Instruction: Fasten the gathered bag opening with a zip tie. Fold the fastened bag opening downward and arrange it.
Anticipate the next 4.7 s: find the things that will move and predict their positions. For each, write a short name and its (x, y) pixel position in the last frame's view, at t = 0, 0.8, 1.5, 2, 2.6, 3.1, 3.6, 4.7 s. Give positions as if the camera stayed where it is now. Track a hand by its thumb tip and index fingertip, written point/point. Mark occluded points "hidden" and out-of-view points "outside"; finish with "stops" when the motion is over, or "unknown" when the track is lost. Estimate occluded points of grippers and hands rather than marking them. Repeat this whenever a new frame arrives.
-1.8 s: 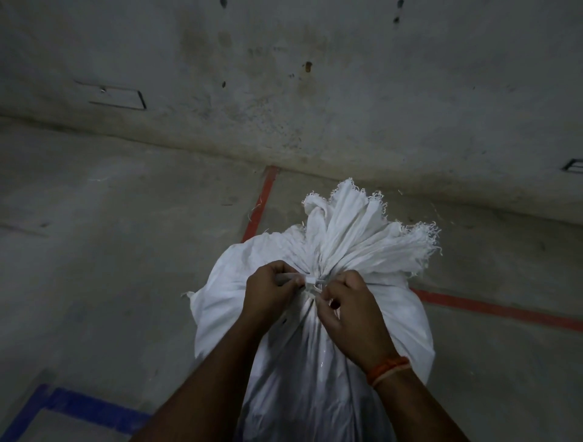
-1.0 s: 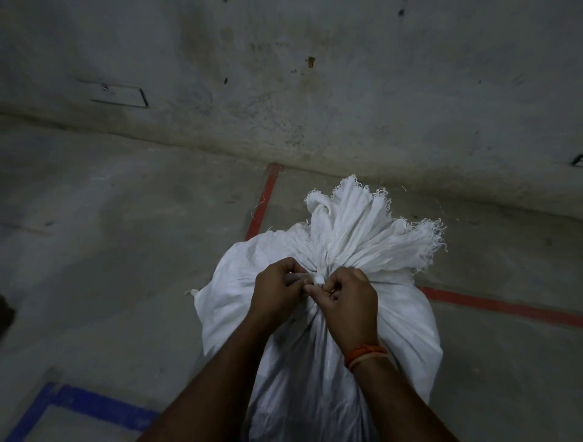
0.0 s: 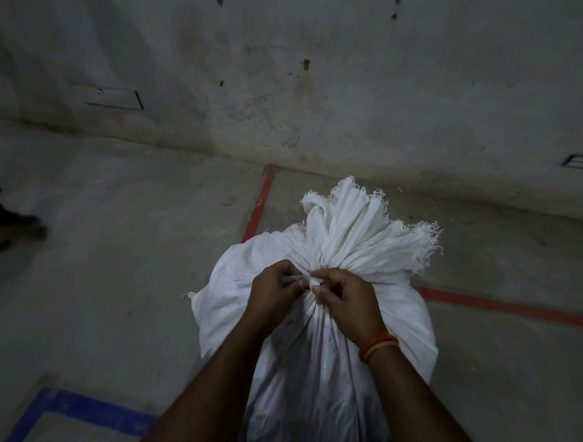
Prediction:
white woven sack: (315, 314) (321, 300) (351, 301) (357, 309) (352, 317) (344, 318) (338, 317) (326, 326)
white zip tie: (312, 282) (318, 298) stops
left hand: (306, 281)/(301, 285) (356, 230)/(342, 235) (393, 175)/(405, 137) (417, 128)/(408, 125) (378, 135)/(380, 154) (389, 116)/(315, 113) (378, 197)/(371, 181) (359, 254)/(314, 185)
right hand: (316, 287)/(311, 273) (362, 220)/(384, 221) (396, 112)/(381, 113) (411, 87)/(373, 127) (348, 208)/(377, 131) (367, 184)/(374, 200) (380, 163)/(356, 187) (378, 209)/(369, 240)

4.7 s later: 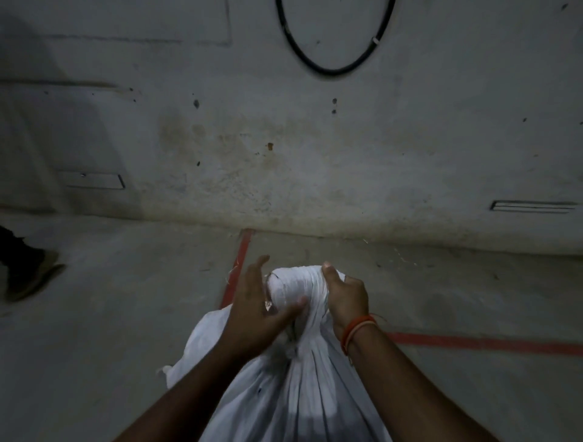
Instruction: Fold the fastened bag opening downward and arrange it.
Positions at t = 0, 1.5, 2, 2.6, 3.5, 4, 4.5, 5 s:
white woven sack: (291, 369) (295, 383) (292, 383) (291, 370) (293, 352) (290, 208) outside outside
white zip tie: (288, 356) (288, 356) (288, 356) (288, 356) (284, 328) (305, 104) outside outside
left hand: (308, 300)/(272, 250) (266, 315)/(255, 321) (265, 425)/(269, 329) (265, 361)/(272, 318) (265, 345)/(272, 321) (273, 170)/(282, 164) outside outside
right hand: (326, 263)/(322, 289) (319, 318)/(316, 332) (316, 349)/(313, 312) (326, 362)/(322, 316) (325, 341)/(321, 335) (358, 172)/(355, 188) outside outside

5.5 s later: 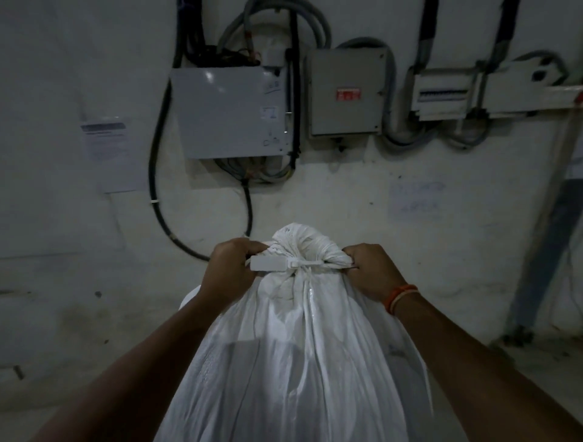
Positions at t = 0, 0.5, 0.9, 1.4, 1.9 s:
white woven sack: (296, 351) (450, 281) (508, 274) (541, 340) (492, 402)
white zip tie: (292, 263) (482, 207) (542, 208) (567, 277) (502, 370)
left hand: (265, 267)/(270, 258) (416, 226)/(422, 223) (473, 231)/(478, 228) (504, 305)/(491, 301) (470, 392)/(470, 387)
right hand: (347, 269)/(348, 273) (488, 232)/(496, 235) (536, 237)/(542, 239) (542, 308)/(546, 315) (514, 399)/(509, 398)

